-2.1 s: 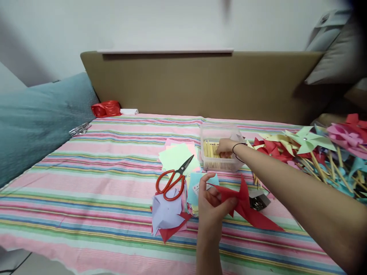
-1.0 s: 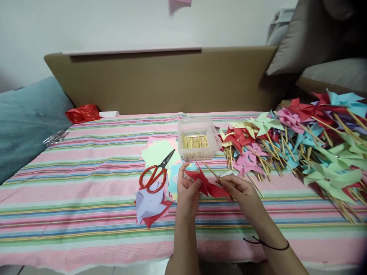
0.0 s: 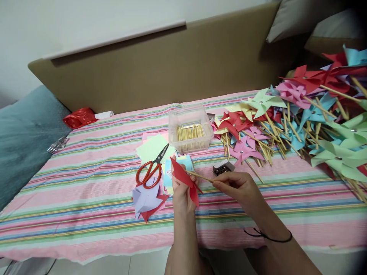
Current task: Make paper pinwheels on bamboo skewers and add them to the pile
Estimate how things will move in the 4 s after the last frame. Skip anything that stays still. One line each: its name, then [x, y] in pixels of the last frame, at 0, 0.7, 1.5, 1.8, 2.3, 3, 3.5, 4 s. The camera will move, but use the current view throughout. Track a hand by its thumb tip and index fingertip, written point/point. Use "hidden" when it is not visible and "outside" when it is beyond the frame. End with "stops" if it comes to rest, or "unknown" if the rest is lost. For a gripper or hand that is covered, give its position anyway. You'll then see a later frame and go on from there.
red paper pinwheel: [186, 180] [188, 179] [194, 183] [193, 184] [195, 178] [185, 164] [294, 152] [304, 171]
bamboo skewer: [206, 179] [208, 178] [214, 179] [215, 182] [220, 184] [212, 179] [353, 198] [346, 206]
left hand: [189, 178]/[170, 157] [190, 176]/[170, 155] [192, 176]/[173, 155] [192, 175]/[174, 157] [191, 175]/[173, 157] [188, 165]/[166, 161] [237, 177]/[210, 148] [254, 204]/[227, 166]
right hand: [212, 183]/[210, 184] [213, 182]/[210, 183] [217, 181]/[212, 179] [217, 185]/[209, 179] [212, 185]/[205, 182] [214, 183]/[215, 185] [358, 214]/[341, 203] [355, 217]/[342, 215]

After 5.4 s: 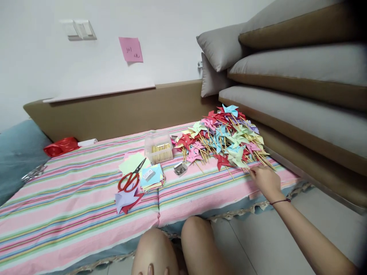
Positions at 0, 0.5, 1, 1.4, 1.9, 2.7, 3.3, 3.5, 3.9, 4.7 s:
bamboo skewer: [239, 168] [234, 172] [228, 172] hidden hidden hidden hidden hidden hidden hidden
small white box: [149, 175] [149, 175] [149, 175] [149, 175] [149, 175] [149, 175] [149, 175] [150, 176] [141, 173] [134, 171]
right hand: [251, 170]/[251, 172] [237, 173]/[238, 177] [226, 181]/[226, 179] [182, 152]/[182, 154] [167, 151]/[167, 154] [168, 159]/[169, 154] [162, 169]/[160, 169] [157, 185]/[155, 183] [158, 185]/[157, 186] [160, 171]/[161, 175]

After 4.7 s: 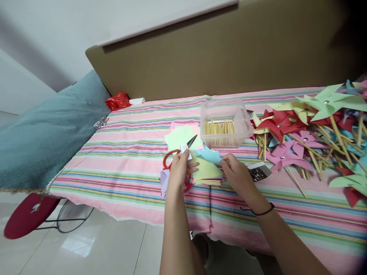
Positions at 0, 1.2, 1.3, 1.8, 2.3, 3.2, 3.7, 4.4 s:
small white box: [185, 150] [205, 164] [206, 165] [210, 161] [210, 163] [200, 166] [202, 168] [223, 218]
light blue paper square: [208, 156] [212, 155] [212, 156] [213, 156] [214, 158] [226, 147] [280, 216] hidden
right hand: [222, 160]/[221, 164] [217, 166]/[215, 167] [214, 168]/[212, 163] [210, 166]/[211, 154] [209, 169]/[210, 155] [233, 152]/[233, 158] [291, 210]/[280, 206] unknown

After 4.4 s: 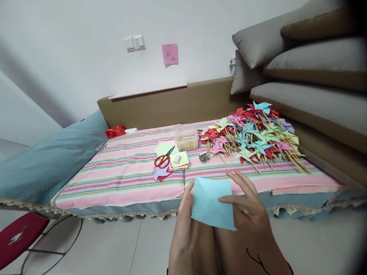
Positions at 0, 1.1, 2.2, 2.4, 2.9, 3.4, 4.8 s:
light blue paper square: [213, 202] [220, 210] [217, 207] [216, 208] [211, 206] [212, 208] [218, 232]
left hand: [192, 189]/[198, 179] [207, 202]/[211, 204] [214, 201]/[206, 195] [216, 205]/[205, 196] [212, 202]/[197, 195] [213, 206]/[197, 194] [217, 223]/[208, 205]
right hand: [232, 199]/[220, 202] [238, 202]/[228, 208] [222, 206]/[221, 205] [221, 207]/[221, 204] [218, 203]/[229, 186] [219, 206]/[230, 187] [219, 223]/[219, 196]

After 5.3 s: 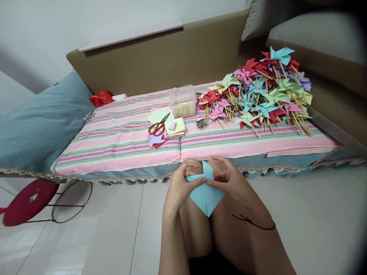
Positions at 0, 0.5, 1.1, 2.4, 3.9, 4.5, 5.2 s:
light blue paper square: [206, 188] [206, 184] [205, 176] [209, 168] [207, 172] [206, 170] [207, 173]
left hand: [207, 180]/[199, 169] [203, 172]/[194, 164] [206, 168]/[188, 156] [200, 164]/[195, 161] [207, 169]/[192, 165] [205, 167]/[187, 164] [207, 170]/[189, 161]

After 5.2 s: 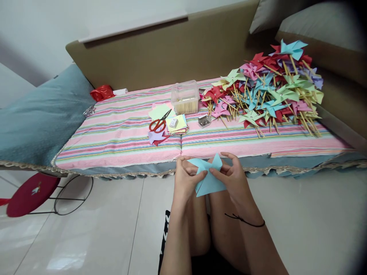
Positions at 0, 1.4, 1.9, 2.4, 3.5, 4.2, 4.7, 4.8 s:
light blue paper square: [208, 173] [190, 162] [196, 160] [202, 160] [209, 159] [203, 159] [210, 158] [210, 159]
left hand: [209, 170]/[190, 160] [186, 160]/[170, 160] [194, 160]/[176, 159] [199, 161]/[180, 160] [206, 163]/[186, 160] [201, 160]/[181, 161] [207, 161]/[187, 160] [207, 161]/[188, 160]
right hand: [210, 169]/[221, 155] [213, 172]/[206, 161] [205, 168]/[205, 168] [208, 163]/[209, 167] [211, 162]/[214, 168] [209, 164]/[222, 161] [211, 162]/[230, 152] [212, 161]/[230, 152]

